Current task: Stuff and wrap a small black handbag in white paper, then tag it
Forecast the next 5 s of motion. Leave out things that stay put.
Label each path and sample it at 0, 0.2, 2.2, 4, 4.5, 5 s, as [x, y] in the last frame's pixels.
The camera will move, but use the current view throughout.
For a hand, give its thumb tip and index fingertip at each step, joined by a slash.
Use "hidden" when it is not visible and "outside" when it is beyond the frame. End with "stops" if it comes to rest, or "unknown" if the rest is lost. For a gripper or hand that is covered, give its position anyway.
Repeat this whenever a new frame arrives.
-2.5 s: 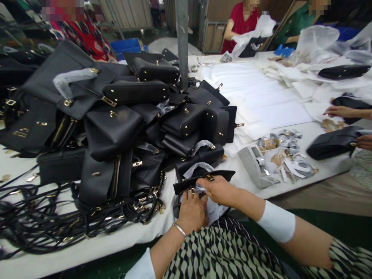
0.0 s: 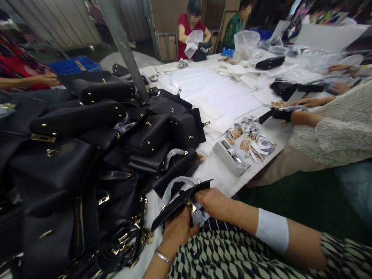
small black handbag: [181, 208] [181, 208] [181, 203] hidden hidden [183, 192]
crumpled white stuffing paper: [199, 215] [199, 216] [195, 204] hidden hidden [184, 192]
white wrapping paper sheet: hidden hidden hidden [211, 126] [214, 119] [234, 111]
right hand: [205, 203]/[197, 201] [201, 205]/[199, 207] [173, 186]/[183, 187] [219, 132]/[222, 127] [227, 123]/[225, 124] [244, 118]/[245, 113]

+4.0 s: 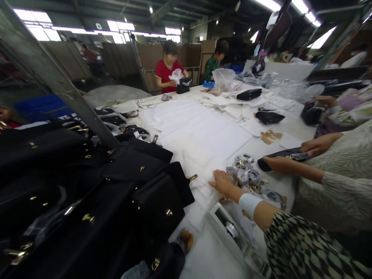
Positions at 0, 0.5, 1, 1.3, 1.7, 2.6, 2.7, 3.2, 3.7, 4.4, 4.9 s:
white wrapping paper sheet: [201, 174] [203, 168] [229, 191] outside hidden hidden hidden hidden outside outside outside
right hand: [212, 183]/[214, 174] [219, 174]/[217, 173] [247, 203]/[247, 198] outside outside outside outside outside outside outside outside

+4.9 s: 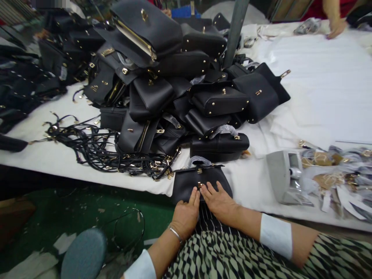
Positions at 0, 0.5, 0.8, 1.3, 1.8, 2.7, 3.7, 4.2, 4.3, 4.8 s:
small black handbag: [201, 184] [201, 184] [200, 186] [203, 183] [201, 179] [201, 179] [200, 176] [201, 174] [202, 174] [201, 178]
white wrapping paper sheet: [193, 216] [187, 219] [186, 220] [207, 211] [209, 201] [205, 196] [203, 191] [205, 188] stops
left hand: [191, 210]/[198, 194] [186, 206]/[192, 189] [189, 203]/[190, 200] [202, 186]/[200, 190] [194, 194]/[190, 185] [184, 189]/[183, 192] [211, 201]/[212, 186] [208, 201]/[211, 186] [210, 201]/[211, 184] [207, 199]/[200, 178]
right hand: [212, 206]/[200, 194] [213, 203]/[200, 191] [214, 207]/[201, 192] [207, 202]/[210, 205] [211, 189]/[213, 192] [214, 182]/[219, 181] [219, 179]/[218, 174] [224, 179]/[227, 175] [226, 178]/[227, 173] [207, 211]/[203, 188]

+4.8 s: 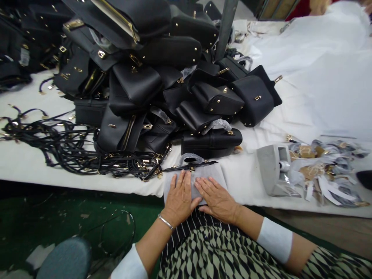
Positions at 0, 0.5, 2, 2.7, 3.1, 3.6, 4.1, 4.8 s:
left hand: [199, 197]/[191, 176] [202, 205]/[195, 183] [202, 204]/[198, 179] [199, 206]/[199, 180] stops
right hand: [199, 210]/[195, 186] [200, 209]/[196, 185] [204, 209]/[196, 189] [198, 176]/[199, 169] [199, 176]/[198, 172] [198, 178]/[196, 170] [188, 172]/[188, 172] [194, 177]/[188, 173]

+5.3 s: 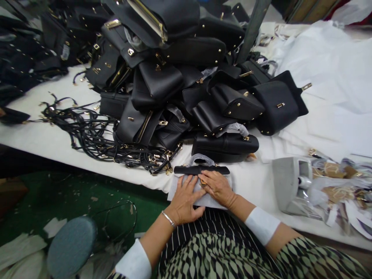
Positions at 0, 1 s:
left hand: [203, 207]/[206, 190] [192, 191]/[190, 176]

